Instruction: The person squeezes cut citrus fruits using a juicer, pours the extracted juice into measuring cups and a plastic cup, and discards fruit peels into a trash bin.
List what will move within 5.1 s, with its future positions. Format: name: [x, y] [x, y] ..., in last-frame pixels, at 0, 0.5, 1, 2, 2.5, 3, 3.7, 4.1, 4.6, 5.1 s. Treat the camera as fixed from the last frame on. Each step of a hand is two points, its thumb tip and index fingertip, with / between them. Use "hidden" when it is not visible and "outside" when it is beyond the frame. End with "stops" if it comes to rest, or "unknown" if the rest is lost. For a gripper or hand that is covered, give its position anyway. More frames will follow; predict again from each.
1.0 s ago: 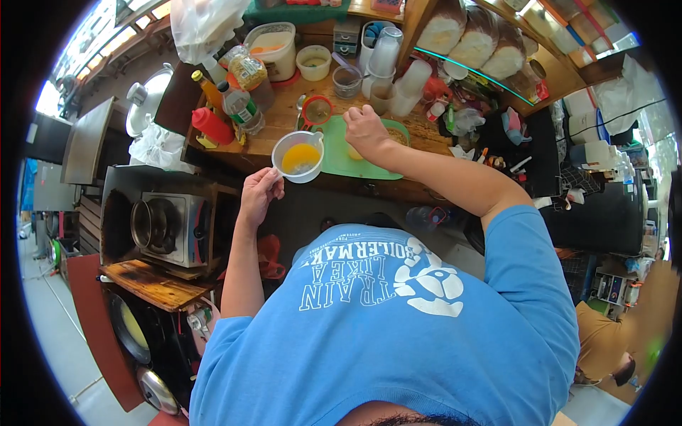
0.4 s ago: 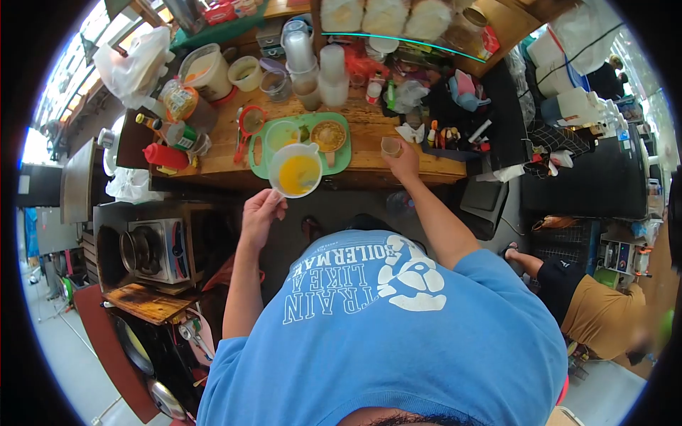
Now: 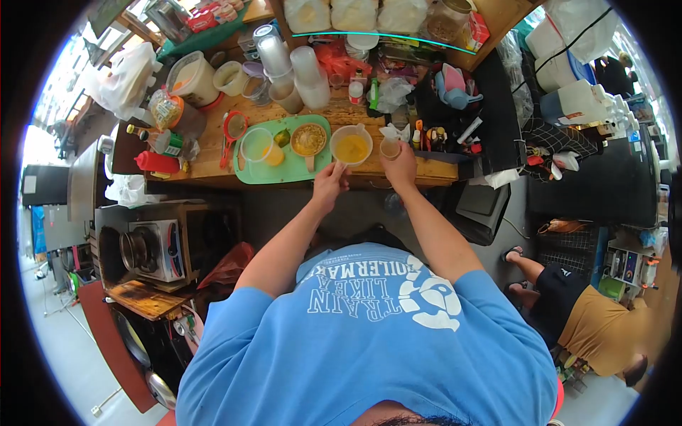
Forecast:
clear measuring jug with handle: [351, 146] [360, 136] stops
pulp-filled citrus juicer top: [308, 140] [309, 139] [314, 140] [362, 130] stops
clear plastic cup of juice: [261, 147] [261, 147] [261, 147] [261, 147] [261, 147] [269, 154] [308, 184] [302, 182] [291, 182] [313, 196]
small citrus peel: hidden hidden hidden hidden hidden hidden [231, 108] [229, 147] [224, 135] [280, 131]
left hand: [340, 159]/[347, 168] [321, 153]/[307, 157] [315, 161]/[309, 167] [345, 160]/[333, 157] [220, 155]/[218, 157] [221, 135]/[220, 138] [229, 114]/[231, 103] [226, 148]/[223, 140] [227, 139]/[222, 137] [280, 142]/[281, 132]
right hand: [383, 152]/[396, 139] [390, 163]/[405, 149] [408, 192]/[414, 184] [384, 212]/[389, 205] [272, 178]/[284, 151] [253, 164]/[265, 132] [285, 190]/[308, 165] [280, 190]/[301, 164] [273, 191]/[293, 163] [293, 204]/[317, 179]

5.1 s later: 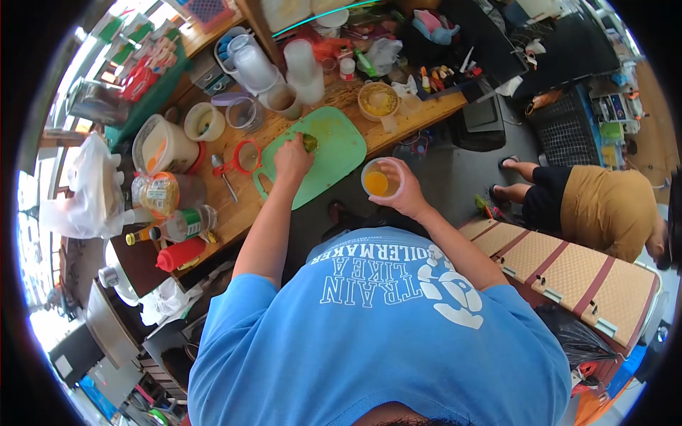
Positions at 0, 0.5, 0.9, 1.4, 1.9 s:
clear plastic cup of juice: [380, 179] [459, 171] [536, 167] [557, 188] [580, 174]
small citrus peel: [299, 140] [315, 143] [480, 146] hidden hidden
stack of green citrus peels: [309, 143] [309, 147] [469, 154] hidden hidden
gray trash bin swing lid: [482, 115] [482, 115] [482, 115] [498, 112] [498, 107]
left hand: [307, 150]/[300, 140] [327, 145]/[316, 139] [484, 148]/[479, 146] [483, 116]/[474, 112] [494, 137]/[486, 122]
right hand: [373, 195]/[382, 159] [451, 182]/[470, 152] [533, 172]/[544, 157] [553, 186]/[562, 180] [579, 171]/[585, 170]

